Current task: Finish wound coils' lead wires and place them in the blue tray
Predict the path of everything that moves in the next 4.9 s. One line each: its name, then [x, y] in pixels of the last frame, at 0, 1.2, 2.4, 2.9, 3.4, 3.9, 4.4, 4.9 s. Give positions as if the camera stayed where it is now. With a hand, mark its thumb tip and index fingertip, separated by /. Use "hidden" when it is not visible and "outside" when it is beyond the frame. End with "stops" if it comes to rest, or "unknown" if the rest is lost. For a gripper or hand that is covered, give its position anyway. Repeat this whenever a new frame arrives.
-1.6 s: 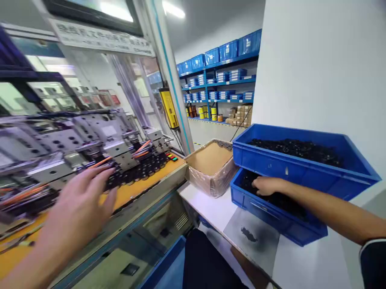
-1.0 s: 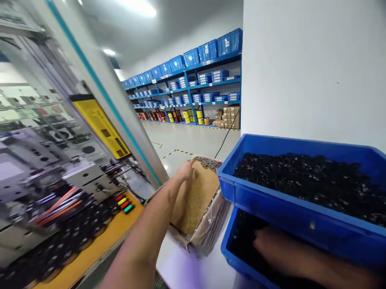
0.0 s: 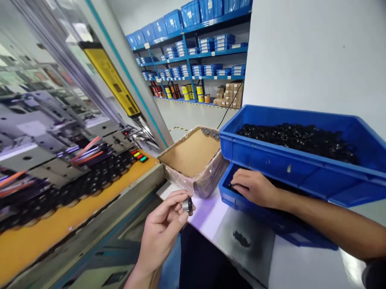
silver metal stator core: [186, 206] [197, 269] hidden outside outside [166, 272] [194, 258] [201, 267]
black plastic insulator cap: hidden hidden hidden hidden hidden [194, 257] [203, 263] [208, 267]
left hand: [186, 212]/[184, 198] [208, 277]/[197, 252] unknown
right hand: [232, 185]/[231, 190] [208, 279]/[202, 268] [204, 250]/[202, 231] unknown

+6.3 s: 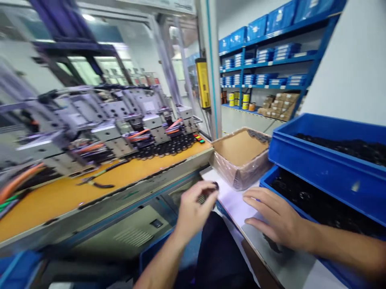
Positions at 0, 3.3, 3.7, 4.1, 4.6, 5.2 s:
silver metal stator core: hidden hidden hidden hidden [206, 185] [227, 228]
left hand: [213, 189]/[213, 186] [275, 141]/[274, 139] [268, 141]/[267, 138] [261, 122]/[259, 123] [201, 185]/[204, 177] [232, 238]/[225, 225]
right hand: [248, 218]/[243, 202] [294, 208]/[289, 211] [294, 204]/[290, 211] [292, 195]/[287, 201] [277, 180]/[276, 181] [242, 244]/[246, 242]

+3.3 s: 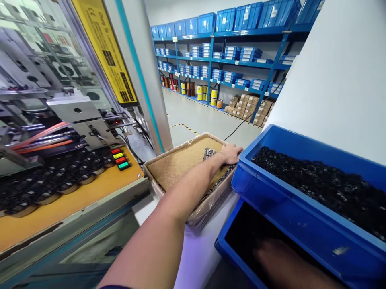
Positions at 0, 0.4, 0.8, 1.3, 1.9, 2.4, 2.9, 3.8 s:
left hand: [241, 158]/[241, 154] [233, 158]/[232, 153] [225, 137]/[223, 137] unknown
right hand: [264, 264]/[258, 265] [265, 260]/[259, 268] [263, 250]/[256, 256] [247, 248]/[244, 245] unknown

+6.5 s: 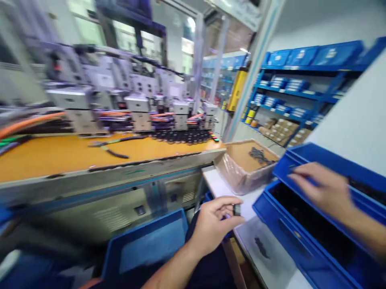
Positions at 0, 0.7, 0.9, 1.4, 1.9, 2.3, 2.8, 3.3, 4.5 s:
silver metal stator core: [237, 210] [251, 215] [248, 215] [251, 217] [266, 219] [264, 217] [266, 215] [266, 214] [178, 148]
black plastic insulator cap: hidden [262, 214] [262, 215] [258, 220] [265, 216] [263, 212] [265, 210] [265, 211] [179, 145]
left hand: [249, 221]/[243, 204] [255, 223]/[254, 205] [254, 225]/[251, 205] [258, 227]/[252, 208] [258, 223]/[264, 213] [266, 223]/[259, 210] [260, 216]/[262, 207] [266, 216]/[262, 205] [186, 148]/[184, 147]

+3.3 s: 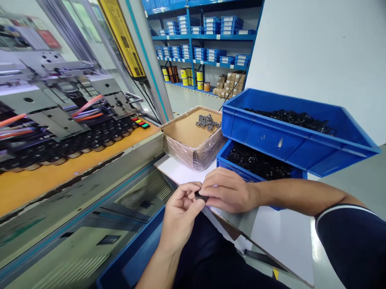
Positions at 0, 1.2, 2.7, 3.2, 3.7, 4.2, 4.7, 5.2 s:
silver metal stator core: [201, 197] [61, 166] hidden hidden hidden hidden hidden hidden
black plastic insulator cap: [200, 194] [59, 162] hidden hidden hidden hidden hidden hidden
silver metal stator core: hidden hidden hidden [191, 116] [146, 236] [164, 228] [169, 226] [169, 228]
black plastic insulator cap: hidden hidden hidden hidden [182, 205] [168, 227] [174, 225] [175, 228]
left hand: [202, 199]/[198, 187] [79, 160]/[76, 159] [214, 113]/[212, 110] [199, 120]/[194, 111] [153, 262]/[159, 219] [182, 231]/[168, 216] [181, 227]/[167, 213] [183, 230]/[169, 214]
right hand: [205, 205]/[201, 196] [202, 203]/[194, 196] [243, 169]/[240, 170] [243, 164]/[237, 170] [190, 214]/[187, 218] [178, 234]/[175, 232] [178, 222]/[170, 220] [179, 231]/[171, 224]

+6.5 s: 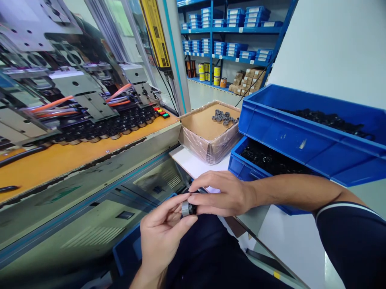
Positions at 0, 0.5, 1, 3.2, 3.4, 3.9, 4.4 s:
silver metal stator core: [185, 209] [185, 207] [184, 207] [133, 224] [138, 248] [164, 225] [170, 215]
black plastic insulator cap: hidden hidden hidden hidden [150, 242] [168, 225] [176, 211]
left hand: [197, 213]/[187, 194] [197, 212]/[187, 194] [196, 212]/[186, 193] [148, 245]/[145, 207] [161, 271]/[145, 233] [178, 237]/[164, 211] [191, 225]/[169, 208]

